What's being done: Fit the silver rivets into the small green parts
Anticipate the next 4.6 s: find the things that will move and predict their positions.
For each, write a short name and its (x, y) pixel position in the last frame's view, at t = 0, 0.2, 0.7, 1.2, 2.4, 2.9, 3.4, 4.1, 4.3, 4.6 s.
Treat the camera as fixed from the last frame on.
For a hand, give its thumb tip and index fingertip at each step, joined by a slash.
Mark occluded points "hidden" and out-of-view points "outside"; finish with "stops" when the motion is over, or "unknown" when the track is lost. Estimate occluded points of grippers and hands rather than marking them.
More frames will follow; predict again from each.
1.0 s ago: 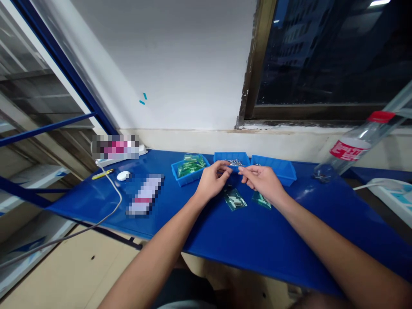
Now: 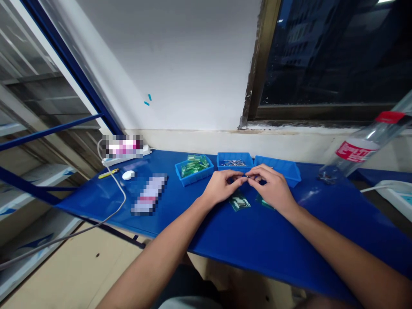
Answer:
left hand: (246, 179)/(247, 177) (247, 181)/(249, 181) (242, 182)/(243, 179) (246, 181)/(246, 182) (227, 174)/(235, 167) (228, 175)/(237, 168) (237, 176)/(243, 169) (244, 180)/(235, 173) (244, 184)/(237, 174) (243, 183)/(240, 172)
right hand: (249, 177)/(247, 177) (249, 179)/(249, 179) (246, 180)/(246, 180) (248, 181)/(245, 179) (265, 169)/(261, 165) (251, 184)/(246, 182) (251, 182)/(243, 179) (246, 179)/(245, 175) stops

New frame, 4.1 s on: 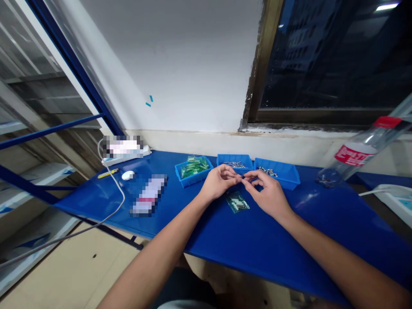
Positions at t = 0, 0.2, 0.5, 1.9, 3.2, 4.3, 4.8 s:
left hand: (243, 182)/(235, 175) (244, 186)/(236, 176) (242, 185)/(239, 174) (240, 180)/(239, 163) (232, 166)/(232, 162) (238, 183)/(240, 178) (243, 182)/(244, 182)
right hand: (245, 181)/(244, 177) (244, 182)/(243, 177) (246, 184)/(243, 178) (246, 181)/(243, 184) (240, 186)/(231, 182) (243, 182)/(243, 179) (245, 182)/(240, 180)

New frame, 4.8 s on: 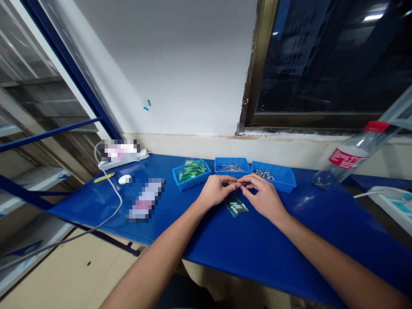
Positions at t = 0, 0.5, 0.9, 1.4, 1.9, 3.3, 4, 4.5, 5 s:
silver rivet: hidden hidden hidden hidden hidden (238, 186) (242, 181) (243, 173) hidden
left hand: (241, 186)/(241, 185) (235, 188)/(237, 181) (233, 178)/(234, 175) (229, 189)/(237, 187) (235, 185)/(236, 181) (237, 192)/(243, 175) (241, 182)/(240, 177) (231, 182)/(234, 180) (219, 186)/(231, 183)
right hand: (243, 186)/(238, 184) (241, 187)/(240, 183) (258, 174)/(253, 171) (246, 182)/(244, 182) (244, 185)/(241, 185) (240, 187)/(239, 188) (243, 182)/(243, 184) (248, 174)/(247, 177) (239, 179)/(242, 187)

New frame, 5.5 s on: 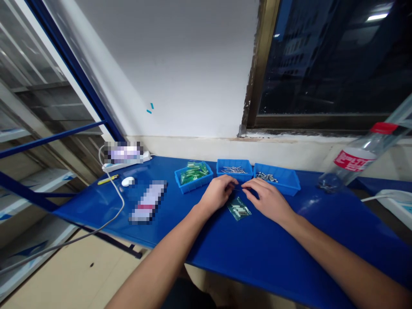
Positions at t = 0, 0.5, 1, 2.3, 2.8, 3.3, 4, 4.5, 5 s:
small green plastic bag of parts: (264, 209) (264, 209) (264, 209) (264, 209) (264, 209) (264, 209) (252, 189) (249, 189) (250, 183)
left hand: (229, 189)/(239, 186) (232, 193)/(240, 186) (243, 189)/(246, 186) (245, 187)/(239, 174) (241, 195)/(241, 188) (231, 186)/(236, 185) (246, 194)/(246, 177) (244, 189)/(245, 180) (246, 192)/(248, 181)
right hand: (246, 190)/(241, 189) (243, 193)/(236, 193) (249, 189)/(244, 189) (245, 189)/(243, 190) (251, 176)/(250, 179) (250, 188)/(254, 191) (253, 186)/(248, 183) (247, 190)/(249, 183) (249, 187)/(253, 178)

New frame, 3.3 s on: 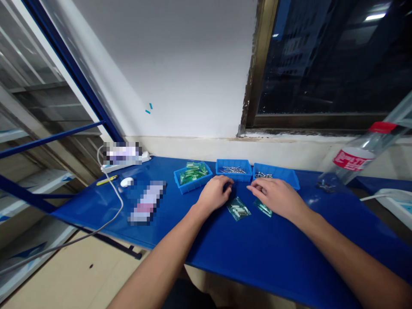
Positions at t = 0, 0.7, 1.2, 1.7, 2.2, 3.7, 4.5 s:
small green plastic bag of parts: (263, 208) (251, 189) (249, 189) (250, 183) (248, 187) (245, 189) (250, 182)
left hand: (230, 187)/(235, 185) (246, 194)/(245, 178) (243, 190)/(245, 180) (245, 193)/(248, 181) (246, 195)/(249, 185) (241, 193)/(249, 187) (249, 191)/(247, 182)
right hand: (249, 188)/(253, 191) (253, 186)/(248, 184) (247, 190)/(248, 183) (248, 187)/(252, 178) (248, 188)/(249, 176) (250, 183)/(248, 182) (249, 187)/(252, 182)

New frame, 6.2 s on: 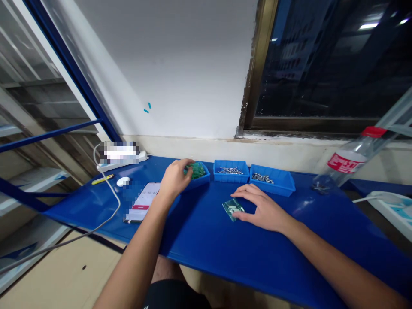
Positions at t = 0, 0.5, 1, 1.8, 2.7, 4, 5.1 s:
small green plastic bag of parts: (233, 209) (237, 199) (241, 185) (253, 180) (251, 182) hidden hidden
blue plastic tray of short silver parts: (272, 179) (272, 179) (272, 179) (272, 179) (272, 179) (270, 179) (235, 190)
left hand: (191, 169)/(196, 163) (223, 163)/(225, 159) (243, 191)/(247, 177) (244, 183)/(240, 180) (245, 184)/(244, 184) (201, 164)/(203, 160) (237, 224)/(236, 181)
right hand: (235, 215)/(231, 198) (239, 205)/(230, 197) (248, 184)/(245, 186) (250, 184)/(253, 181) (253, 182)/(254, 181) (263, 182)/(265, 167) (233, 195)/(248, 156)

